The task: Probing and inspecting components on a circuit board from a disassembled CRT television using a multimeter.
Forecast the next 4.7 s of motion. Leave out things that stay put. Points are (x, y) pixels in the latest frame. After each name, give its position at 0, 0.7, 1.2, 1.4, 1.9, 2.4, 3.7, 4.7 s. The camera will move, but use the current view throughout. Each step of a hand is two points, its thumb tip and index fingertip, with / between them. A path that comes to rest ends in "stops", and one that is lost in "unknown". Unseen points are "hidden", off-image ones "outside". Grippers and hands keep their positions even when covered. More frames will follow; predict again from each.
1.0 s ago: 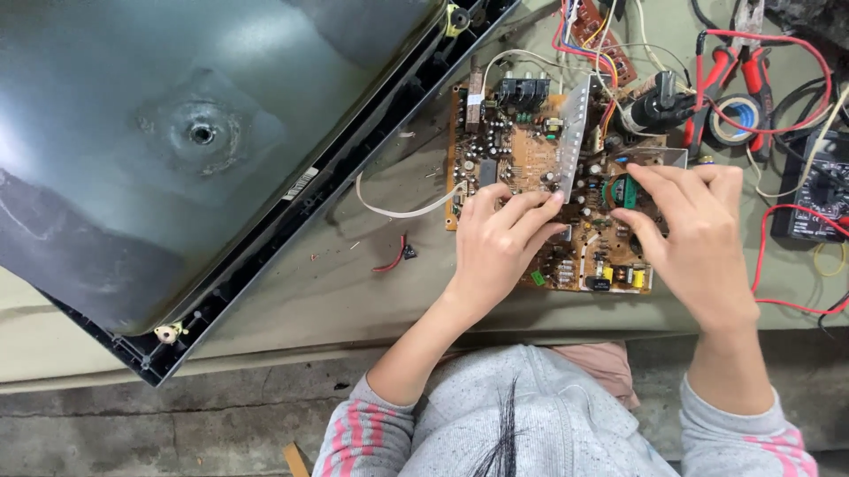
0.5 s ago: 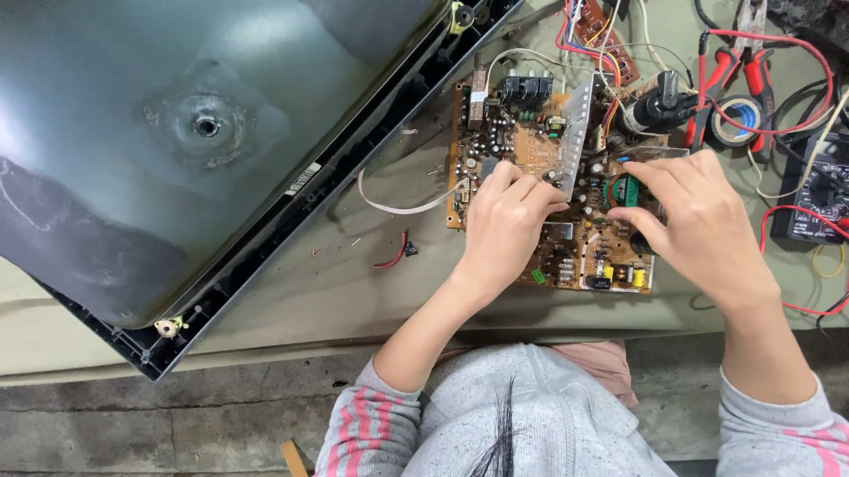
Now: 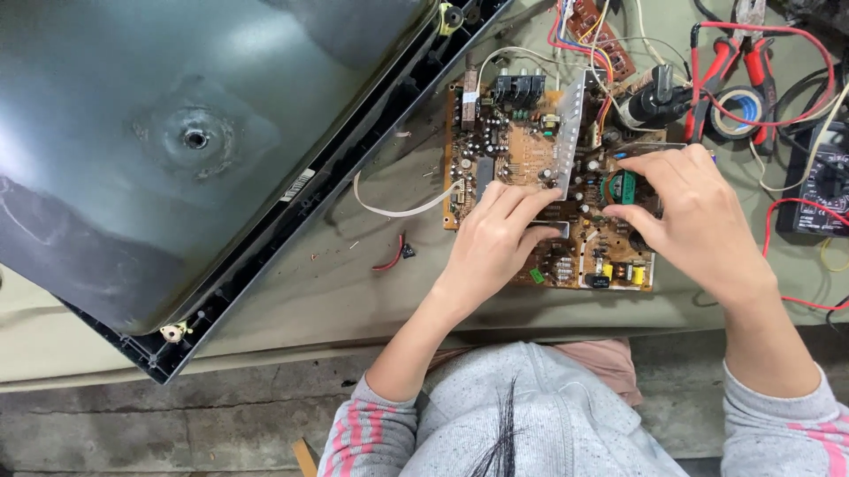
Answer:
left hand: (555, 226)/(555, 190) (549, 212)/(555, 197) (546, 211)/(555, 197) (547, 214)/(557, 197) (556, 218)/(561, 202) (555, 218)/(560, 202) (538, 216)/(550, 198) (542, 216)/(551, 197)
right hand: (607, 213)/(627, 167) (618, 194)/(625, 169) (609, 194)/(626, 170) (610, 198)/(628, 169) (615, 206)/(630, 170) (616, 200)/(628, 173) stops

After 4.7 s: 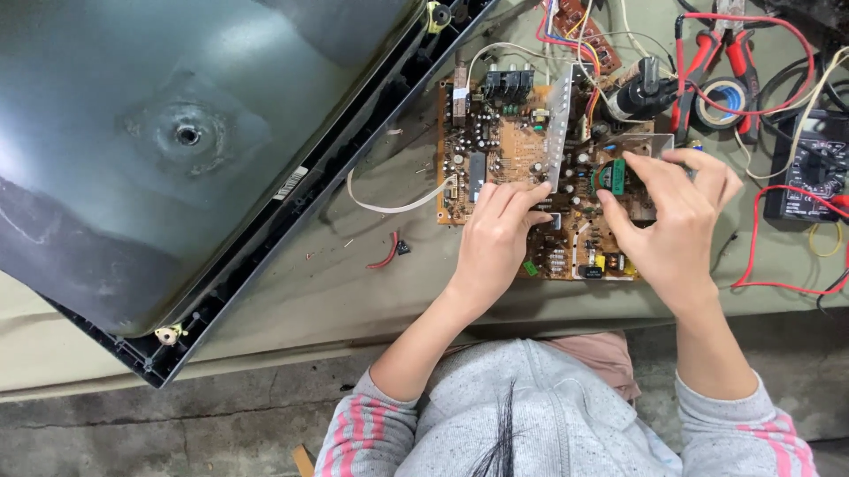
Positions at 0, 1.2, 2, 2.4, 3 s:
green transformer component: (614, 176) (615, 176) (666, 177) (677, 175) (670, 171)
left hand: (535, 206)/(543, 186) (540, 206)/(547, 186) (658, 199)/(660, 160) (677, 189)/(682, 153) (669, 184)/(672, 152)
right hand: (605, 187)/(624, 160) (604, 194)/(621, 164) (705, 168)/(703, 155) (695, 181)/(667, 161) (704, 176)/(672, 172)

